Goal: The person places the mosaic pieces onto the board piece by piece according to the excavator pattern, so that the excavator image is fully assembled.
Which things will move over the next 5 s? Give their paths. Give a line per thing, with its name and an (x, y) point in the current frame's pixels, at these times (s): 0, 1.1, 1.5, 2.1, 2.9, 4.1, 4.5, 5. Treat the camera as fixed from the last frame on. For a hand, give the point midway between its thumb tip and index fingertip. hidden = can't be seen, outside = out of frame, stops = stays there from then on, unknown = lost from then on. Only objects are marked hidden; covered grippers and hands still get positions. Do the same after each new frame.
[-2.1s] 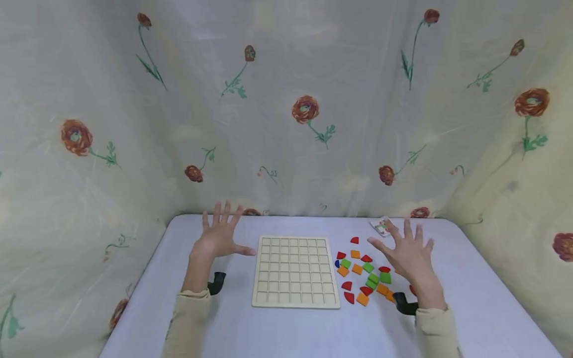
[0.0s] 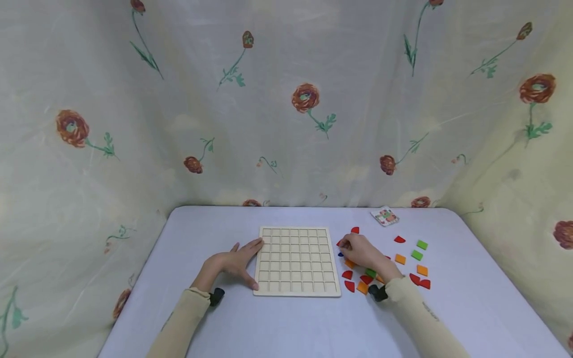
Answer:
blue semicircle piece: (341, 255) (339, 246) (325, 246) stops
orange square piece: (400, 259) (400, 259) (400, 259) (400, 259) hidden (398, 259) (372, 253) (330, 256)
right hand: (342, 245) (338, 244) (327, 242) (327, 242) (357, 242) (395, 255) (372, 249) (333, 251)

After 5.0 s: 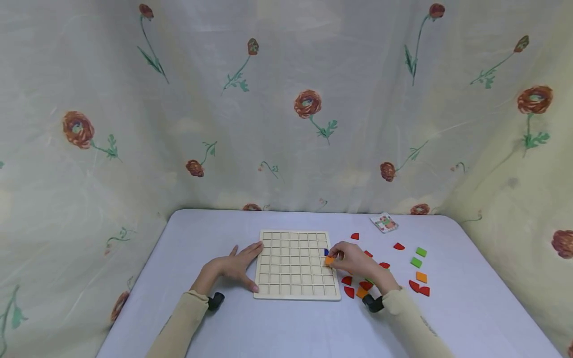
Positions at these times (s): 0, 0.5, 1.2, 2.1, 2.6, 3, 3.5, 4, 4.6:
green square piece: (385, 273) (385, 273) (385, 273) (385, 271) (383, 270) (361, 261) (321, 252) (315, 251) (314, 252)
right hand: (333, 256) (329, 256) (328, 255) (382, 266) (380, 265) (358, 256) (321, 249) (315, 247) (316, 246)

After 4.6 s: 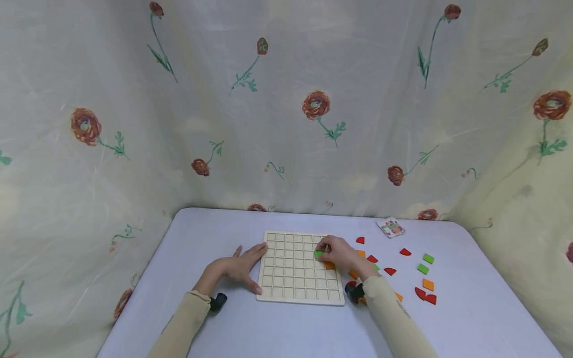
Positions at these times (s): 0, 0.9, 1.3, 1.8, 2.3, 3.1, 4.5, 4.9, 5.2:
green square piece: (423, 268) (423, 268) (424, 268) (423, 269) (408, 267) (323, 262) stops
right hand: (320, 249) (394, 256) (421, 264) (421, 264) (406, 262) (327, 258) (390, 242) (423, 251) (424, 255)

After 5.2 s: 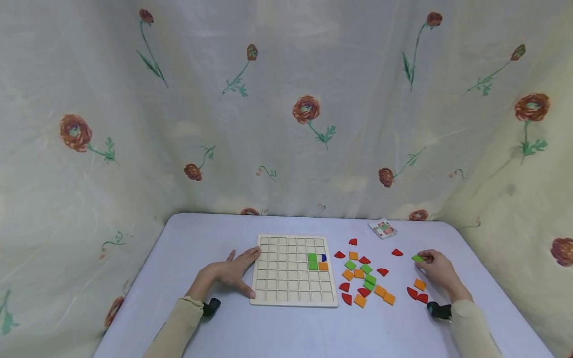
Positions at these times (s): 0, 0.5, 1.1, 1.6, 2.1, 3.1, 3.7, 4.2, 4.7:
green square piece: (417, 259) (390, 256) (314, 264) (302, 265) stops
green square piece: (366, 268) (366, 268) (366, 268) (366, 268) (366, 268) (366, 268) (364, 266) (322, 264) (293, 266)
right hand: (415, 255) (389, 252) (316, 259) (306, 260) (306, 260) (368, 263) (363, 262) (324, 260) (296, 261)

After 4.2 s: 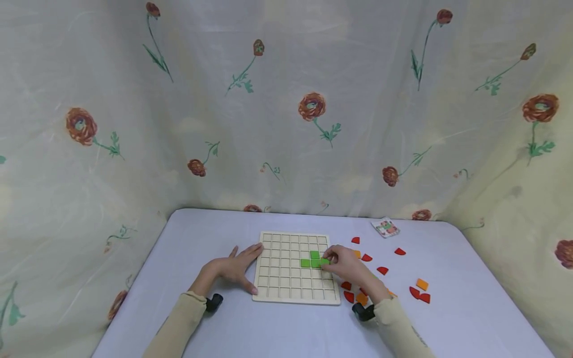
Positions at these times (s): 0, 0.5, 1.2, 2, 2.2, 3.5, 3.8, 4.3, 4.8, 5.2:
green square piece: (324, 262) (295, 263) stops
green square piece: (353, 263) (353, 263) (353, 263) (353, 263) (353, 263) (341, 257) (314, 255) (297, 254) stops
right hand: (326, 258) (299, 259) (300, 258) (301, 257) (312, 253) (342, 253) (318, 251) (302, 249) stops

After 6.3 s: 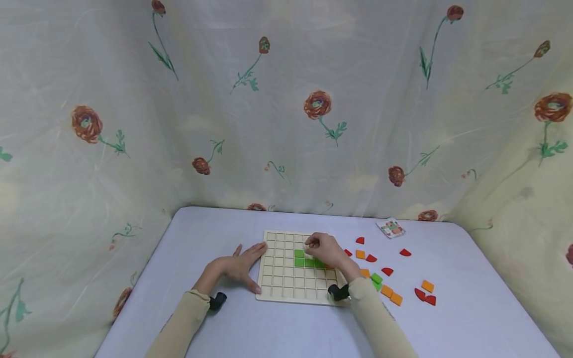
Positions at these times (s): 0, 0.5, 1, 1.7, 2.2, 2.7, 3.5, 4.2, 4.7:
red quarter-circle piece: (347, 253) (346, 253) (345, 256) (349, 261) (349, 259) (333, 254) (309, 253) stops
right hand: (311, 244) (346, 249) (346, 251) (349, 250) (349, 254) (334, 250) (313, 249) (324, 244) (369, 253)

